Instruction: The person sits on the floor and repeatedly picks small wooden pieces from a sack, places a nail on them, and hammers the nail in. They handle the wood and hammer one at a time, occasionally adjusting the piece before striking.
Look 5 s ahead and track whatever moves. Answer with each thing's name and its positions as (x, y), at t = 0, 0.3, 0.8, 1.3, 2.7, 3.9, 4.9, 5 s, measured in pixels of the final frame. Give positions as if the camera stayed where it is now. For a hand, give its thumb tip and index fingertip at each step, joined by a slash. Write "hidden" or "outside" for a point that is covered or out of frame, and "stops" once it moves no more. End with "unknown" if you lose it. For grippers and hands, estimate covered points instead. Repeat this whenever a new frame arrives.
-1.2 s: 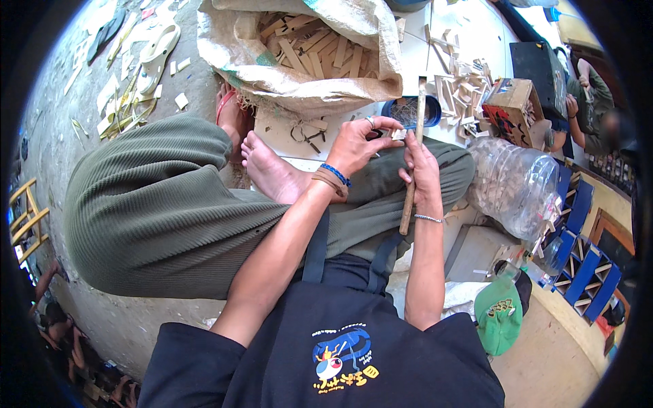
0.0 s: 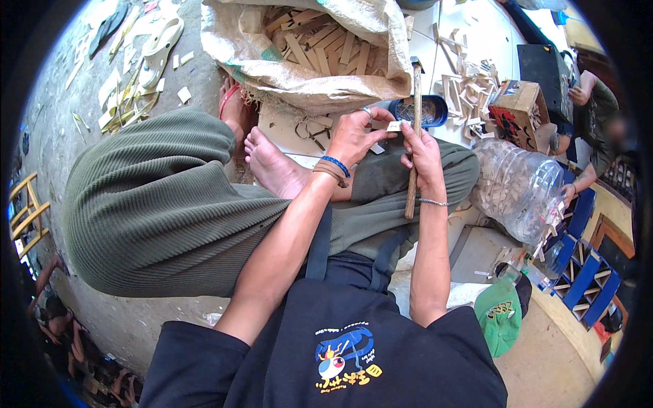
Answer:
wooden-handled hammer: (416, 133) (415, 132) (416, 134) (417, 132) (425, 156) (411, 164) stops
left hand: (392, 134)/(390, 119) (391, 134)/(387, 121) (390, 135)/(387, 123) (393, 138)/(388, 122) (379, 134)/(380, 127) (383, 133)/(383, 128) stops
right hand: (404, 123)/(400, 129) (402, 123)/(399, 130) (403, 124)/(400, 132) (403, 122)/(401, 130) (426, 190)/(437, 166) (413, 200)/(425, 176) stops

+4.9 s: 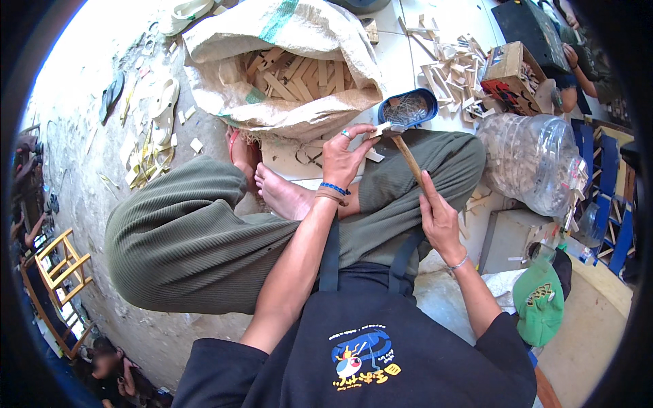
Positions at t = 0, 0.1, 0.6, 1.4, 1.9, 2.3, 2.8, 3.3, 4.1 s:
wooden-handled hammer: (412, 163) (412, 163) (404, 164) (418, 163) (402, 163) (403, 163) (436, 135) (459, 136) (450, 126)
light wooden strip with small end block: (379, 131) (379, 131) (380, 132) (380, 134) (381, 132) (384, 131) (390, 137) (397, 136) (400, 146)
left hand: (378, 140)/(373, 126) (379, 140)/(374, 123) (375, 140)/(371, 121) (377, 140)/(370, 122) (377, 140)/(370, 123) (379, 140)/(371, 122) (384, 131)/(373, 109) (377, 122)/(379, 107) (383, 142)/(379, 136)
right hand: (422, 199)/(427, 171) (421, 198)/(426, 170) (418, 199)/(419, 172) (421, 198)/(428, 173) (417, 198)/(420, 171) (416, 197)/(419, 170) (413, 170)/(420, 161) (410, 171)/(425, 160) (415, 156)/(423, 147)

